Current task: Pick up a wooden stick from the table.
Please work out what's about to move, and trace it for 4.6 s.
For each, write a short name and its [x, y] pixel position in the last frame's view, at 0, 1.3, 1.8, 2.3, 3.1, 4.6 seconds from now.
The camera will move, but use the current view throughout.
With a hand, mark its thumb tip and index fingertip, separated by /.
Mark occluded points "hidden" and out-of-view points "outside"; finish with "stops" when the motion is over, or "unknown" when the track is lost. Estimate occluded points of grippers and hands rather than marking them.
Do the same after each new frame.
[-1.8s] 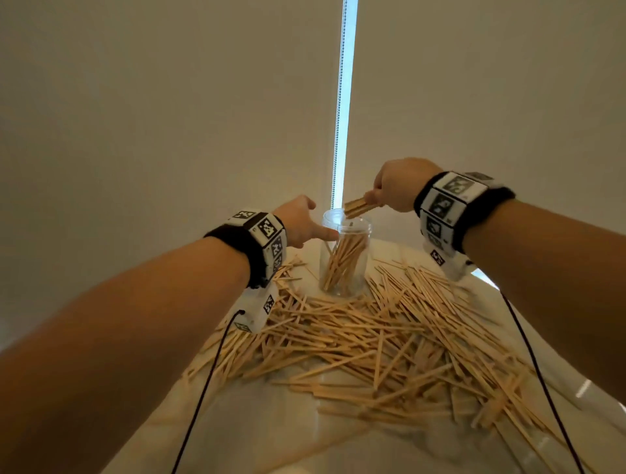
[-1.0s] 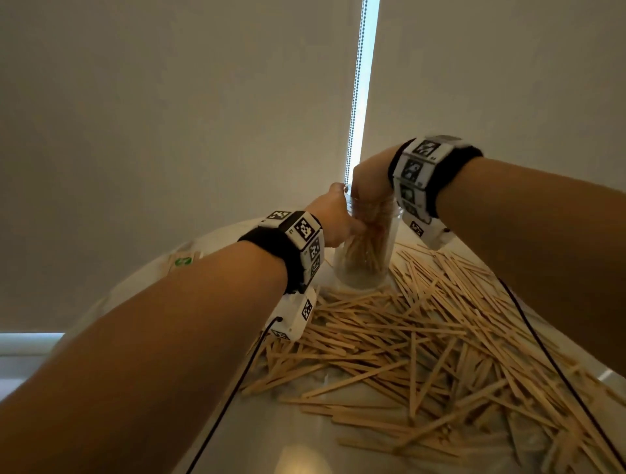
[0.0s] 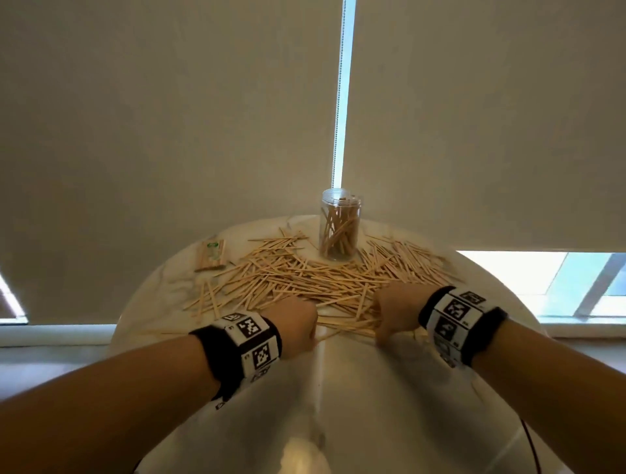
bunch of wooden sticks: hidden [354, 268] [327, 236] [297, 248] [301, 259] [274, 305]
left hand: [314, 338]/[304, 338] [295, 237]/[286, 268] [335, 264]/[343, 259] [307, 246]/[316, 264] [311, 243]/[314, 270] [276, 329]/[265, 318]
right hand: [374, 342]/[383, 322] [341, 247]/[338, 251] [320, 242]/[316, 246] [349, 228]/[339, 245] [305, 277]/[301, 294] [355, 324]/[364, 328]

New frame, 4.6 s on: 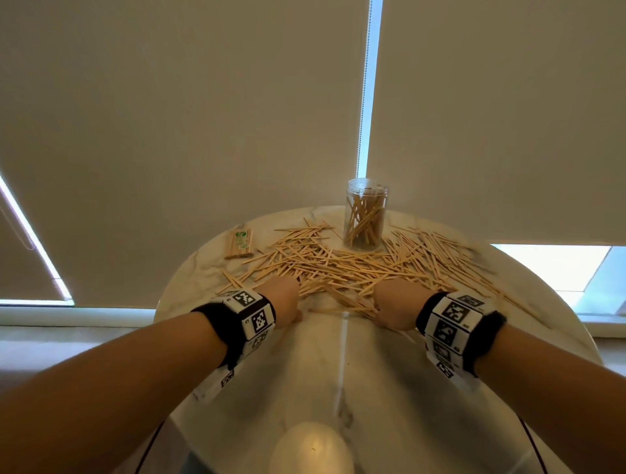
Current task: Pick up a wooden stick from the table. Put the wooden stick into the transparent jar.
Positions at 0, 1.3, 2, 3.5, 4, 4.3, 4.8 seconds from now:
bunch of wooden sticks: [301, 291] [339, 254] [349, 252] [344, 235] [356, 247] [366, 199] [368, 187]
left hand: [303, 314]/[292, 303] [346, 232]/[353, 246] [370, 248]/[365, 260] [355, 210]/[353, 218] [349, 210]/[347, 231] [345, 167]/[353, 197] [377, 199]/[348, 171]
right hand: [381, 311]/[390, 315] [341, 272]/[338, 275] [348, 205]/[340, 224] [350, 257]/[359, 280] [341, 252]/[357, 276] [375, 196]/[384, 229] [365, 176]/[389, 171]

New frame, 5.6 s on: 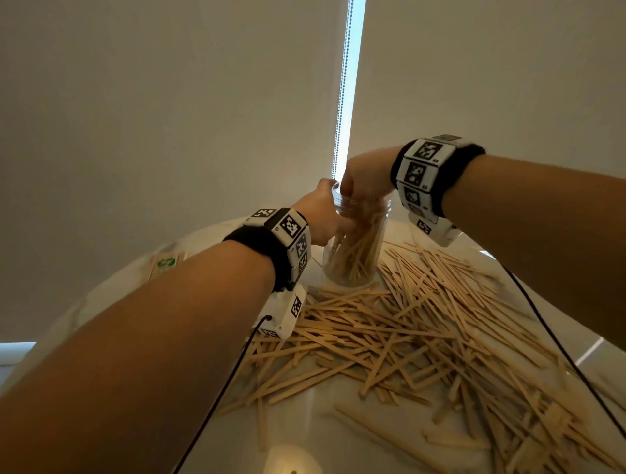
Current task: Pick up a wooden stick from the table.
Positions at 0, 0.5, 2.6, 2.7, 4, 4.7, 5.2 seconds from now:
bunch of wooden sticks: hidden hidden [467, 472] [457, 450] [327, 384] [330, 388] [169, 412]
left hand: [355, 228]/[336, 184] [356, 302]/[325, 283] [324, 410]/[327, 420] [341, 377]/[352, 412] [337, 317]/[353, 349] [350, 318]/[370, 364] [183, 425]/[157, 439]
right hand: [348, 192]/[348, 194] [414, 228]/[430, 236] [460, 460]/outside [447, 456]/outside [392, 367]/[364, 317] [345, 400]/[346, 404] outside

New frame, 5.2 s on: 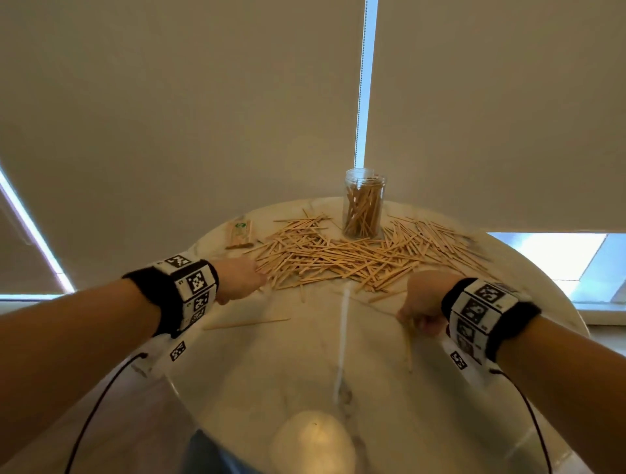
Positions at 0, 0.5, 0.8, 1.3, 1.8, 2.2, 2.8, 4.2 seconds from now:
bunch of wooden sticks: [260, 272] [292, 294] [315, 252] [348, 257] [359, 270] [350, 271] [310, 252] [338, 219]
left hand: [267, 275]/[254, 286] [275, 305]/[278, 292] [320, 260]/[318, 274] [357, 244]/[365, 246] [384, 252]/[378, 274] [373, 249]/[371, 262] [311, 215]/[315, 223] [362, 199]/[338, 222]
right hand: [400, 317]/[416, 323] [414, 313]/[422, 317] [408, 290]/[412, 296] [361, 243]/[361, 244] [374, 214]/[358, 225] [351, 217]/[344, 230] [366, 272]/[365, 256] [347, 223]/[343, 231]

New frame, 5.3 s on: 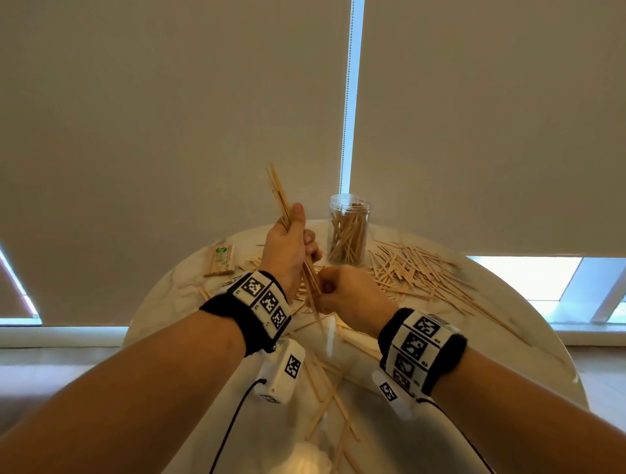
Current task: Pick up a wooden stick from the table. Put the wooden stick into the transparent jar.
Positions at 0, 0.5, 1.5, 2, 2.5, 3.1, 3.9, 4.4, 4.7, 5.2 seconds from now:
bunch of wooden sticks: [294, 239] [291, 244] [284, 299] [324, 304] [324, 316] [314, 263] [339, 270] [345, 267] [350, 209] [347, 212]
left hand: [301, 205]/[306, 221] [292, 206]/[300, 228] [303, 270]/[303, 291] [340, 278]/[357, 291] [358, 272]/[352, 286] [303, 227]/[317, 237] [304, 204]/[330, 232] [320, 224]/[319, 259] [319, 195]/[326, 222] [354, 220]/[333, 189]
right hand: [307, 301]/[315, 301] [304, 317]/[301, 308] [376, 457]/[389, 468] [357, 271]/[360, 276] [317, 239]/[317, 253] [312, 287]/[319, 303] [343, 293]/[350, 307] [327, 269]/[347, 283] [358, 202]/[376, 226] [341, 195]/[359, 194]

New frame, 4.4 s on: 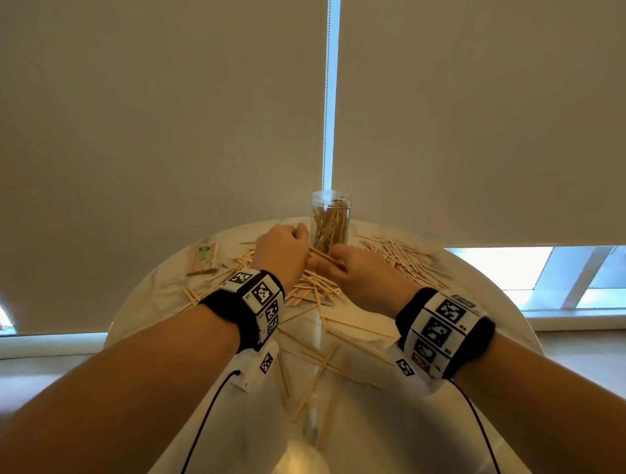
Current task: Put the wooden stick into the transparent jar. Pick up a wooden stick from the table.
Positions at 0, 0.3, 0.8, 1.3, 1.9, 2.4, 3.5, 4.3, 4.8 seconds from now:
bunch of wooden sticks: [326, 258] [330, 203] [329, 207] [334, 225] hidden hidden hidden hidden hidden
few wooden sticks: hidden hidden hidden hidden [284, 368] [296, 368] [295, 306] [205, 250] [246, 289]
thin wooden sticks: hidden hidden hidden hidden [330, 366] [339, 356] [350, 357] [339, 353] [356, 340]
left hand: [301, 218]/[301, 252] [300, 190]/[307, 216] [336, 215]/[315, 186] [328, 217]/[318, 192] [311, 313]/[274, 317] [313, 375]/[286, 361] [299, 308]/[292, 327] [221, 263]/[200, 272] [260, 301]/[237, 295]
right hand: [308, 260]/[328, 274] [337, 196]/[355, 218] [322, 191]/[340, 190] [325, 202]/[322, 201] [330, 301]/[349, 297] [351, 372]/[366, 352] [366, 356]/[377, 360] [337, 358]/[350, 338] [353, 334]/[363, 333]

